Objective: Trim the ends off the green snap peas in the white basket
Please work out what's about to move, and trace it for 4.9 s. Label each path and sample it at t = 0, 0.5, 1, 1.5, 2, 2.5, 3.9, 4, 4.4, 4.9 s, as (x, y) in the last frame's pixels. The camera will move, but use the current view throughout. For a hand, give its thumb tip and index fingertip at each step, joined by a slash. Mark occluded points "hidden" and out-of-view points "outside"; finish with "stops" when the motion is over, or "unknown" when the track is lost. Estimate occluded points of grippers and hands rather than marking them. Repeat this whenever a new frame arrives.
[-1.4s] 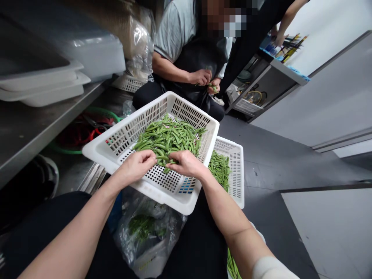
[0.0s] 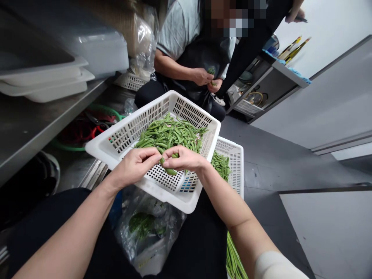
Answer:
handful of green snap peas: (169, 164) (175, 137) (172, 147) (169, 158) (166, 154) (192, 146) hidden hidden (172, 157) (169, 160)
left hand: (163, 156)/(155, 167) (157, 185)/(144, 190) (147, 226)/(147, 230) (156, 152)/(152, 163) (161, 157)/(156, 162) (160, 157)/(155, 162) unknown
right hand: (161, 165)/(168, 165) (169, 130)/(169, 129) (161, 155)/(162, 154) (164, 157)/(168, 158) (165, 157)/(170, 159) (184, 135)/(189, 140) (168, 182)/(167, 179) (167, 179)/(167, 177) (164, 148)/(171, 149) (160, 149)/(168, 152)

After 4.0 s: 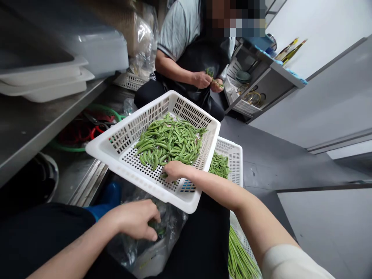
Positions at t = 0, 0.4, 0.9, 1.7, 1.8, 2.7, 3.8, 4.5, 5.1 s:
handful of green snap peas: hidden (174, 157) (171, 160) (165, 157) (165, 155) (173, 152) (171, 156) (174, 156) (163, 153)
left hand: (153, 237)/(156, 235) (166, 170)/(165, 177) (164, 167)/(161, 177) (165, 152)/(152, 162) (164, 148)/(152, 158) (153, 157)/(152, 160) (162, 160)/(158, 167) (162, 151)/(154, 158) (163, 140)/(153, 155)
right hand: (167, 180)/(168, 177) (166, 148)/(172, 150) (162, 150)/(169, 152) (160, 166)/(168, 164) (159, 162)/(164, 163) (161, 146)/(170, 146) (163, 148)/(166, 156) (168, 156)/(160, 152) (156, 160)/(161, 152)

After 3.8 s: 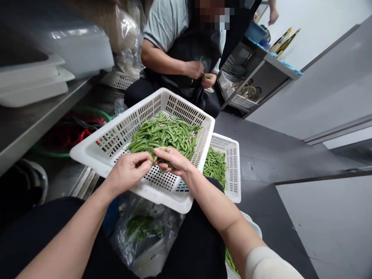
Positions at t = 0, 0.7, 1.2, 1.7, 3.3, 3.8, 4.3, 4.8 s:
handful of green snap peas: (161, 157) (164, 156) (152, 154) (227, 158) hidden hidden hidden hidden
handful of green snap peas: hidden hidden hidden hidden (158, 156) (186, 142) (172, 157) (183, 135)
left hand: (150, 162)/(147, 169) (150, 152)/(143, 161) (151, 141)/(142, 157) (149, 238)/(154, 245) (156, 156)/(154, 155) (145, 165)/(141, 168) (161, 160)/(151, 171) (150, 146)/(146, 154)
right hand: (151, 149)/(156, 157) (157, 157)/(149, 154) (145, 162)/(150, 154) (223, 148)/(225, 149) unknown

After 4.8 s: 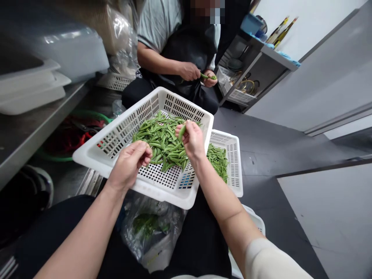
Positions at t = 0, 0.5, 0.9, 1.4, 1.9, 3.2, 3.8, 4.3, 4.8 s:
handful of green snap peas: (182, 133) (170, 148) (161, 153) (162, 152) (164, 160) (168, 156) (171, 157) (159, 158) (168, 145)
left hand: (150, 146)/(146, 153) (143, 154)/(141, 151) (158, 160)/(152, 170) (156, 167)/(151, 175) (156, 152)/(147, 164) (162, 168)/(155, 175) (139, 150)/(139, 154) (158, 149)/(149, 159) (150, 143)/(144, 156)
right hand: (181, 121)/(179, 127) (168, 153)/(169, 155) (157, 146)/(163, 150) (158, 156)/(155, 158) (164, 162)/(161, 157) (159, 157)/(163, 152) (166, 158)/(165, 156) (153, 159)/(160, 163) (158, 131)/(157, 138)

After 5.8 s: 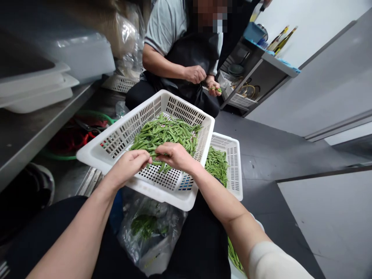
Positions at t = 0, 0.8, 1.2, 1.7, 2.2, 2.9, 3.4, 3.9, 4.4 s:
handful of green snap peas: (158, 158) (177, 139) (169, 153) (180, 134) (158, 152) (164, 158) (157, 162) (169, 152) (163, 157)
left hand: (150, 158)/(150, 166) (157, 159)/(156, 167) (163, 161)/(150, 170) (141, 143)/(137, 151) (134, 149)/(136, 149) (159, 164)/(154, 171) unknown
right hand: (155, 158)/(158, 159) (169, 139)/(177, 141) (168, 134)/(164, 156) (173, 126)/(170, 128) (154, 156)/(156, 159) (158, 150)/(156, 154) (152, 155)/(151, 157) (165, 137)/(168, 143) (165, 168)/(161, 167)

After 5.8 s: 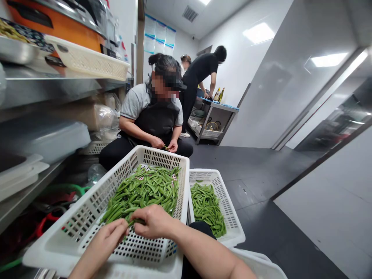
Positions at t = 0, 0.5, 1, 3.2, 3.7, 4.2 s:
handful of green snap peas: (133, 222) (143, 209) (158, 204) hidden hidden hidden
right hand: (133, 228)/(127, 227) (138, 210)/(144, 208) (149, 196)/(155, 199) (167, 203)/(166, 207) (161, 214)/(158, 211) (149, 209)/(152, 211)

